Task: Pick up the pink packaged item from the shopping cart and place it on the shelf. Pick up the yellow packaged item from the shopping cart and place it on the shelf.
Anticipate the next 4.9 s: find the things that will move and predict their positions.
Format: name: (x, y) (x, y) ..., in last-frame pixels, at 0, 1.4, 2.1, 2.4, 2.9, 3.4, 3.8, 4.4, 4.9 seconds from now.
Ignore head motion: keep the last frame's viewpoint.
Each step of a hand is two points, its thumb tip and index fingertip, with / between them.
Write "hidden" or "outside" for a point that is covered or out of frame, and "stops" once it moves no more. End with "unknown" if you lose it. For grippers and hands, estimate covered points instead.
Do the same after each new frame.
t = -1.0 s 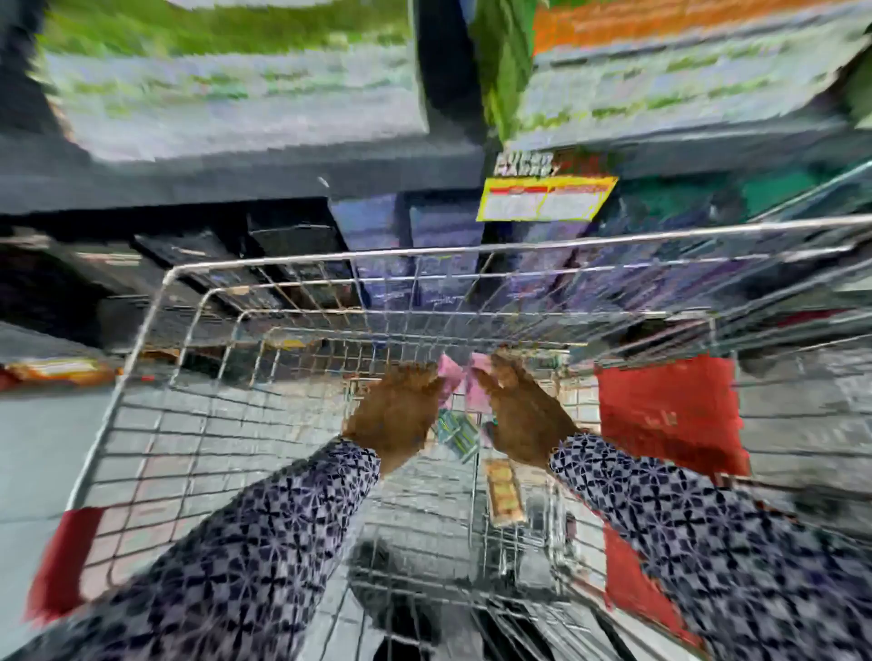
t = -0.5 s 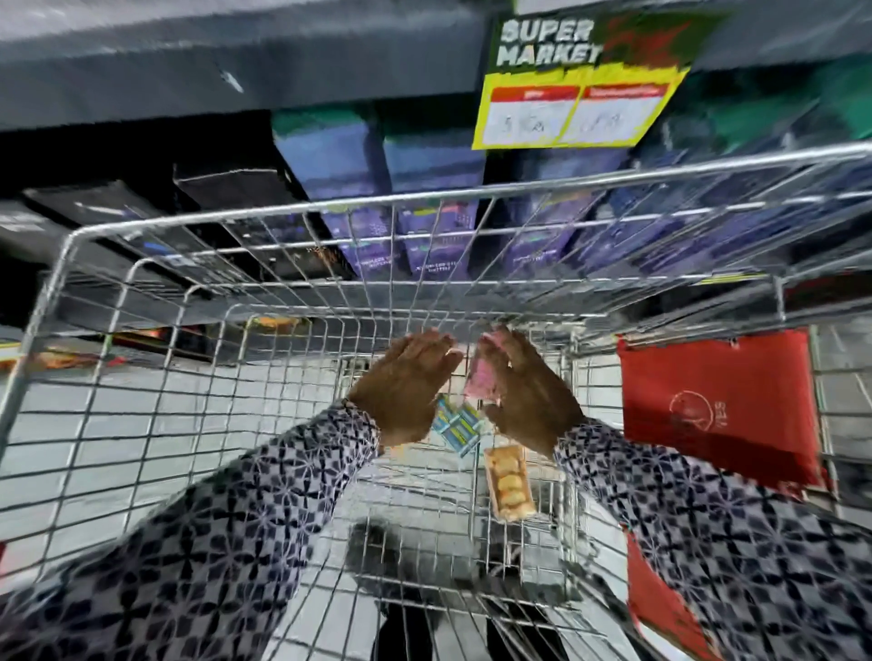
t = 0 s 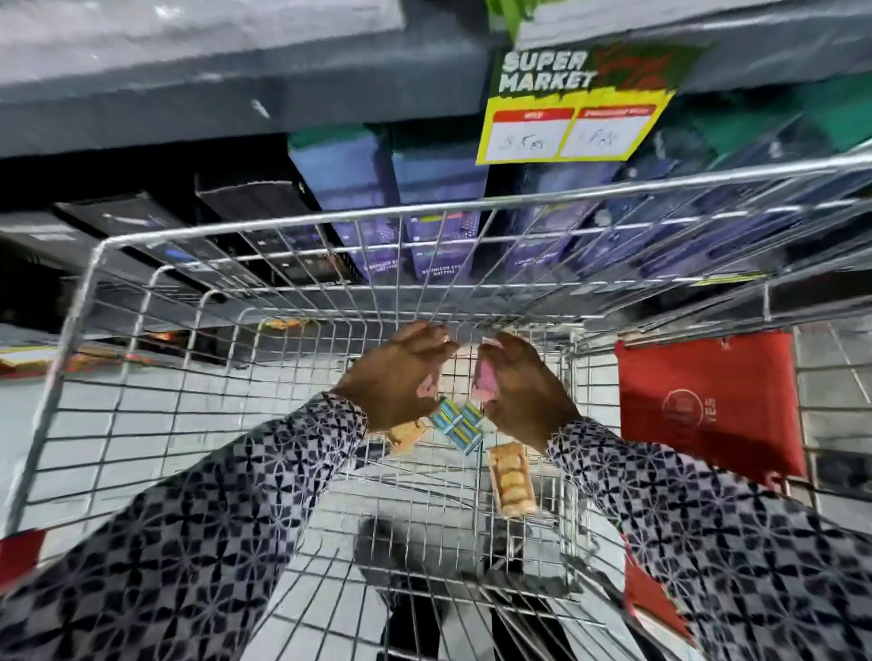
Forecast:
yellow packaged item: (405, 433) (405, 433) (405, 433) (405, 433) (405, 433) (405, 433) (294, 410) hidden hidden
yellow packaged item: (512, 478) (512, 478) (512, 478) (512, 478) (512, 478) (512, 478) (501, 454) hidden hidden

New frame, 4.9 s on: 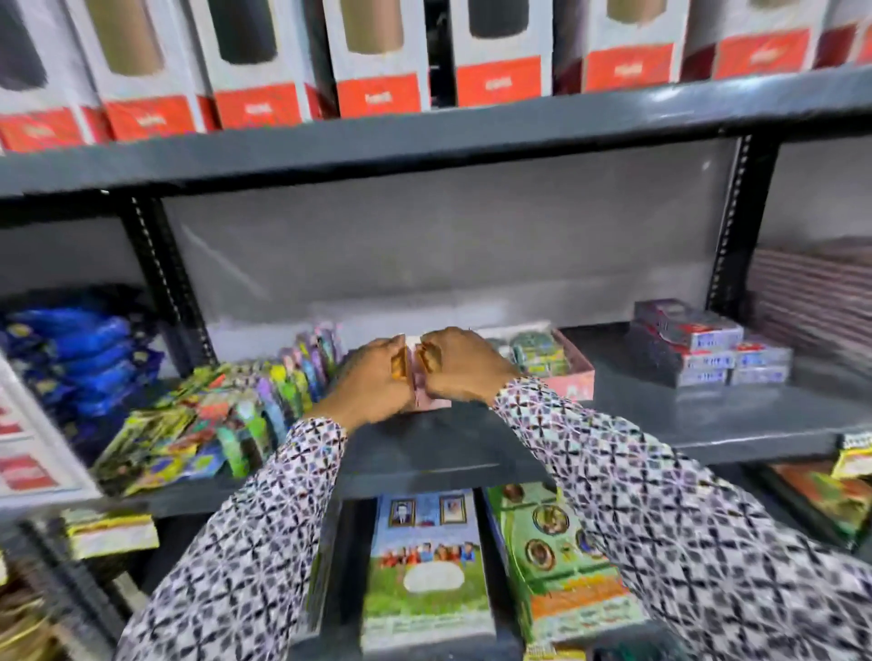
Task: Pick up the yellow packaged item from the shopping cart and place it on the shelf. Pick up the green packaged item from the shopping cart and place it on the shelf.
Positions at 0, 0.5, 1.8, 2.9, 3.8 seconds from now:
green packaged item: outside outside outside (524, 550) (512, 357)
green packaged item: outside outside outside (626, 548) (546, 365)
left hand: (421, 389)/(416, 356) (386, 379)/(393, 350) outside (551, 570)/(516, 499) (512, 366)/(512, 371)
right hand: (426, 384)/(433, 377) (449, 376)/(426, 361) outside (626, 594)/(626, 509) (573, 368)/(544, 370)

